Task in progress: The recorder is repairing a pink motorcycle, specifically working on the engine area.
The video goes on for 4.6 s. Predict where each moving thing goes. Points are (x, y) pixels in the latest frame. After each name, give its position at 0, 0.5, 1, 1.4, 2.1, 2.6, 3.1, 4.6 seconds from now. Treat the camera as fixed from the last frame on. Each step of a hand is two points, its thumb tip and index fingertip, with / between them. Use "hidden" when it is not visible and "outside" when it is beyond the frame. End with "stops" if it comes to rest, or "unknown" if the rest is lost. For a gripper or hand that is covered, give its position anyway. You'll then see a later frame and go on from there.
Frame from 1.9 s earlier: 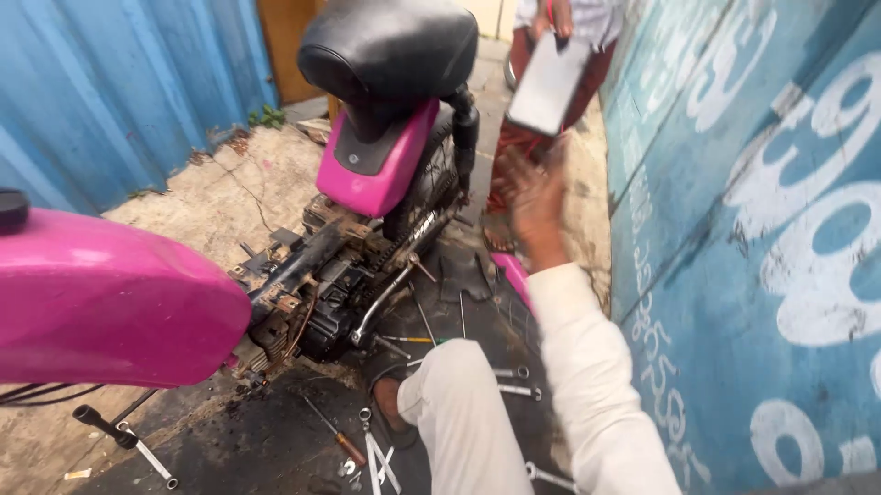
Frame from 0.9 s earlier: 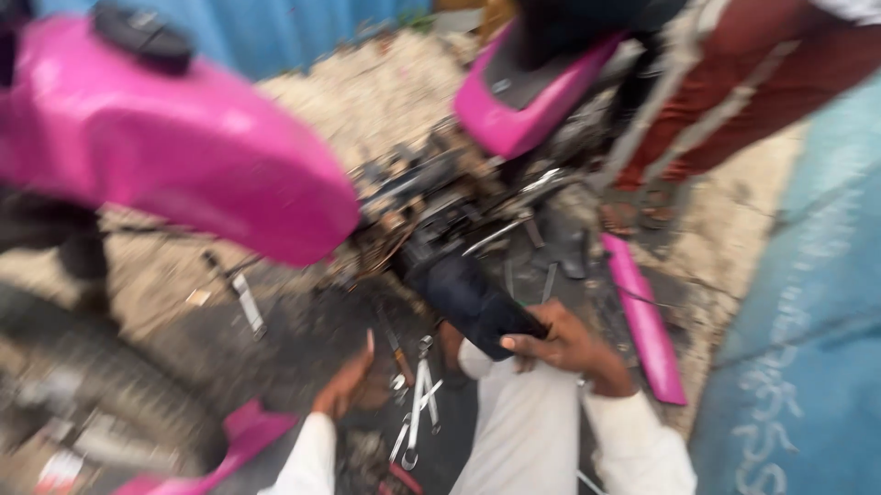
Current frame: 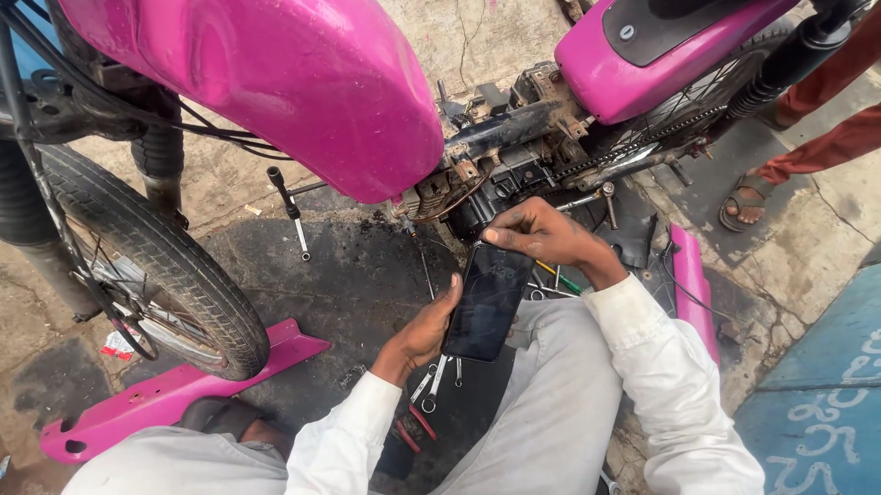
black smartphone with patterned case: (487, 301) (486, 306) (464, 281) (472, 261) (515, 165) (472, 116) (469, 117) (460, 146)
black T-handle socket wrench: (292, 194) (292, 194) (292, 194) (292, 194) (292, 194) (292, 194) (292, 194) (275, 185)
left hand: (452, 274)/(502, 291) (452, 273)/(507, 298) (439, 270)/(482, 277) (442, 255)/(481, 250) (498, 264)/(471, 220) (493, 272)/(487, 251) (472, 275)/(471, 261) (286, 208)/(282, 194)
right hand: (489, 238)/(492, 247) (491, 243)/(486, 245) (489, 237)/(504, 212) (480, 320)/(494, 248) (515, 223)/(529, 182) (464, 152)/(509, 135) (453, 156)/(496, 141) (323, 197)/(323, 194)

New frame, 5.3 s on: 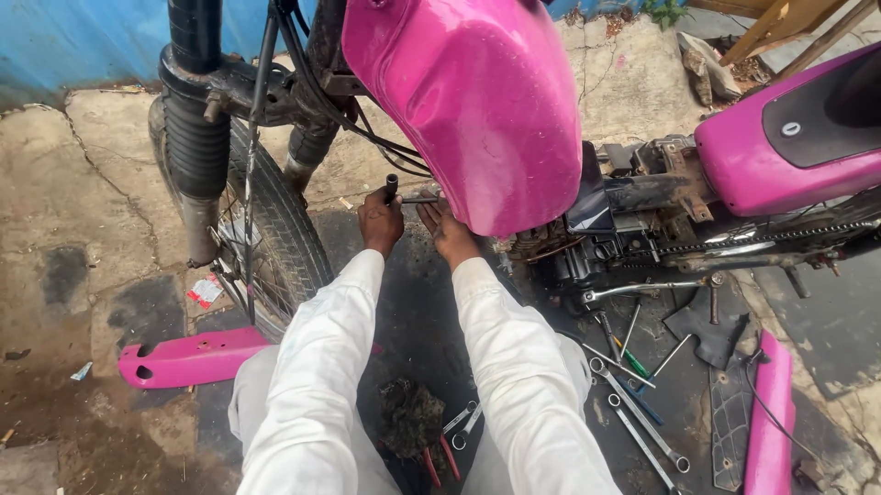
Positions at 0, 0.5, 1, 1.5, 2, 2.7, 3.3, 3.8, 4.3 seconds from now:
black T-handle socket wrench: (405, 199) (404, 196) (401, 201) (374, 175) (401, 185) (404, 181) (399, 198) stops
left hand: (398, 198)/(392, 190) (391, 192)/(389, 182) (392, 195)/(390, 194) (366, 166)/(363, 170) (396, 181)/(389, 190) (398, 174)/(382, 161) (390, 191)/(378, 193) (394, 201)/(371, 175) (407, 197)/(366, 179)
right hand: (441, 191)/(436, 191) (438, 195)/(429, 191) (436, 200)/(424, 197) (410, 178)/(397, 178) (430, 179)/(428, 181) (430, 188)/(418, 187) (399, 217)/(397, 207) (384, 235)/(383, 216) (388, 238)/(384, 224)

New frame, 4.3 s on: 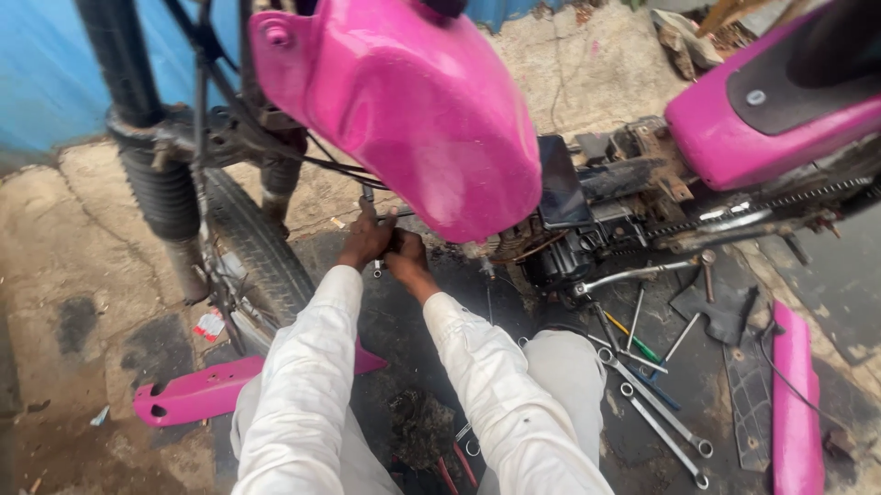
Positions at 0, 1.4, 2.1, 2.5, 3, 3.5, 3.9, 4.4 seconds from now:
black T-handle socket wrench: (385, 214) hidden hidden hidden (363, 214) (391, 194) stops
left hand: (397, 212)/(358, 198) (384, 224)/(368, 211) (374, 224)/(367, 229) (382, 222)/(375, 226) (380, 217)/(373, 223) (377, 187)/(365, 179) stops
right hand: (383, 253)/(378, 240) (343, 197)/(355, 197) (337, 190)/(353, 196) (340, 188)/(357, 191) (355, 200)/(358, 201) (429, 194)/(421, 195) (423, 186)/(420, 183) (424, 185)/(421, 185)

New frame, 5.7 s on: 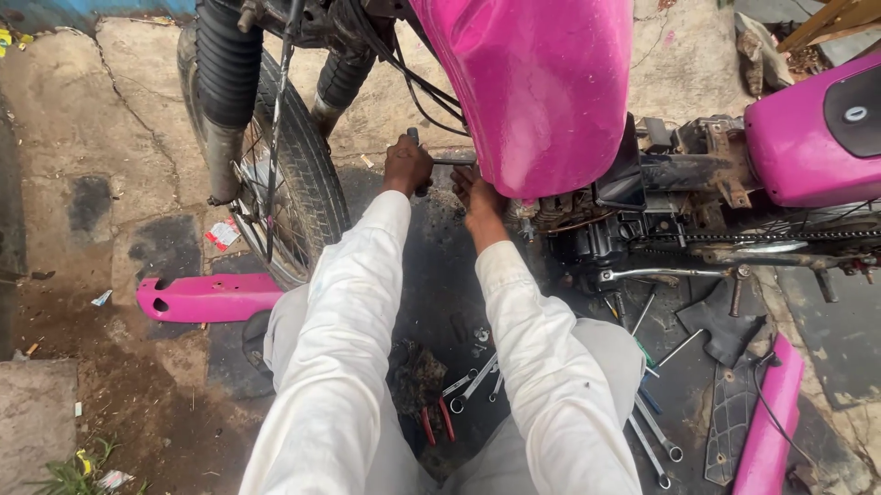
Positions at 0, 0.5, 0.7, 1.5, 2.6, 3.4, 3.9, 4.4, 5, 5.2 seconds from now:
black smartphone with patterned case: (622, 168) (622, 168) (622, 168) (622, 168) (622, 168) (622, 168) (630, 198) (609, 303) (329, 491) outside
black T-handle socket wrench: (438, 161) (419, 146) (411, 153) (404, 184) (420, 168) (404, 198) (380, 342) hidden hidden hidden
left hand: (422, 144)/(409, 138) (424, 152)/(420, 142) (428, 180)/(412, 147) (414, 195)/(412, 201) (429, 197)/(417, 190) (395, 202)/(391, 212) (401, 351)/(389, 359) (530, 356)/(532, 306) outside/(296, 467) outside
right hand: (474, 160)/(465, 164) (429, 166)/(432, 157) (427, 155)/(431, 149) (394, 152)/(392, 160) (408, 171)/(420, 165) (653, 263)/(626, 262) (649, 226)/(625, 232) (633, 334)/(602, 325) (599, 346)/(539, 347) (619, 328)/(572, 327)

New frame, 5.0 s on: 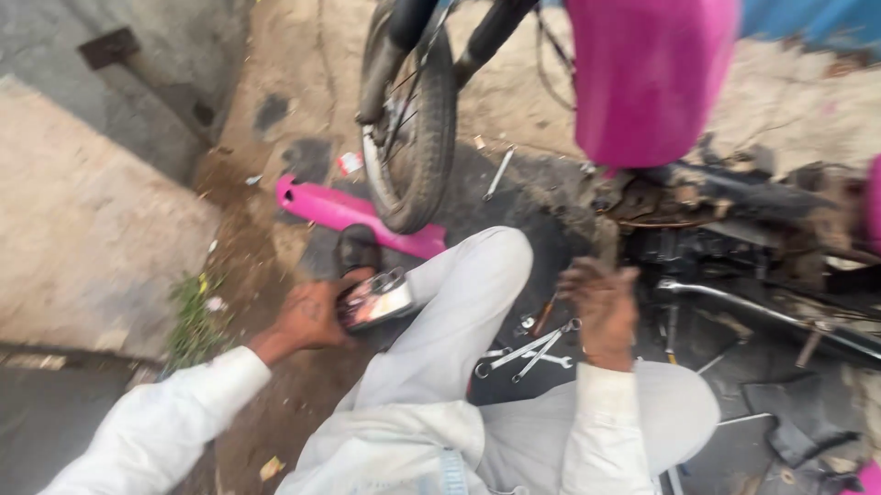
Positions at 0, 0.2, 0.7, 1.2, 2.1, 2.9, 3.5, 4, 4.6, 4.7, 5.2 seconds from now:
black smartphone with patterned case: (376, 300) (330, 357) (345, 382) (358, 380) (328, 401) (360, 366) hidden hidden hidden hidden hidden
long screwdriver with orange handle: (546, 309) (546, 309) (546, 309) (546, 309) (546, 309) (546, 309) (546, 309) (565, 305) (547, 298) (550, 295) (539, 257)
dirty grey rag: (469, 334) (469, 334) (469, 334) (469, 334) (469, 334) (469, 334) (469, 334) (469, 334) (463, 330) (467, 328) (491, 252)
left hand: (352, 345)/(358, 284) (300, 394)/(312, 339) (309, 400)/(350, 352) (324, 395)/(342, 355) (305, 447)/(330, 375) (353, 384)/(345, 372) (371, 316)/(368, 293) (531, 304)/(526, 286) (459, 346)/(458, 347) (468, 334)/(465, 330) (474, 222)/(485, 221)
right hand: (637, 274)/(581, 265) (663, 267)/(618, 259) (633, 268)/(610, 265) (616, 262)/(603, 261) (623, 252)/(615, 251) (588, 248)/(586, 248) (564, 299)/(574, 298) (533, 326)/(543, 317) (528, 315)/(541, 318) (527, 306)/(536, 305) (519, 272)/(520, 283)

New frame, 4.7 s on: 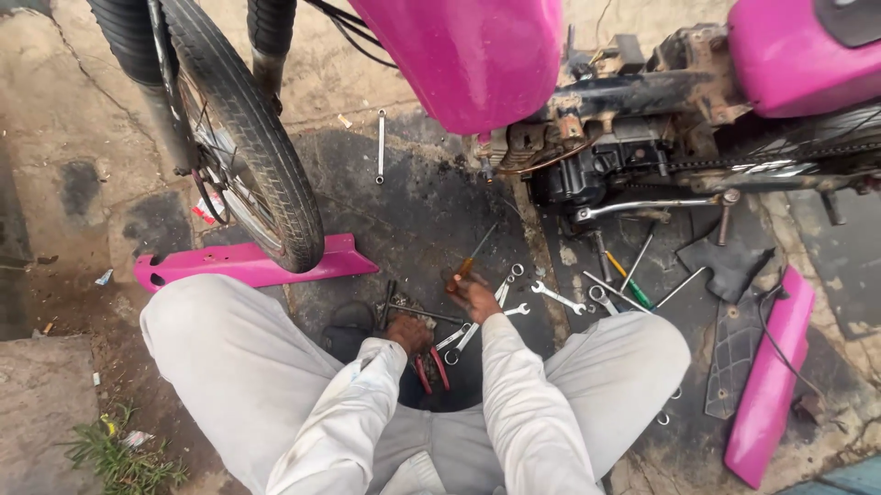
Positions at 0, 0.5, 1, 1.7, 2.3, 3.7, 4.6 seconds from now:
long screwdriver with orange handle: (474, 254) (441, 257) (424, 283) (447, 308) (446, 306) (434, 277) (443, 263)
dirty grey rag: (410, 322) (394, 253) (416, 244) (364, 233) (395, 240) (393, 230) (412, 250)
left hand: (414, 325)/(410, 322) (362, 230)/(374, 220) (416, 253)/(393, 217) (327, 211)/(351, 204) (389, 237)/(397, 223) (396, 228)/(387, 215) (416, 236)/(419, 232)
right hand: (457, 276)/(466, 268) (430, 267)/(436, 276) (418, 279)/(425, 286) (448, 342)/(461, 341) (439, 331)/(449, 332) (431, 320)/(437, 330) (454, 300)/(453, 312)

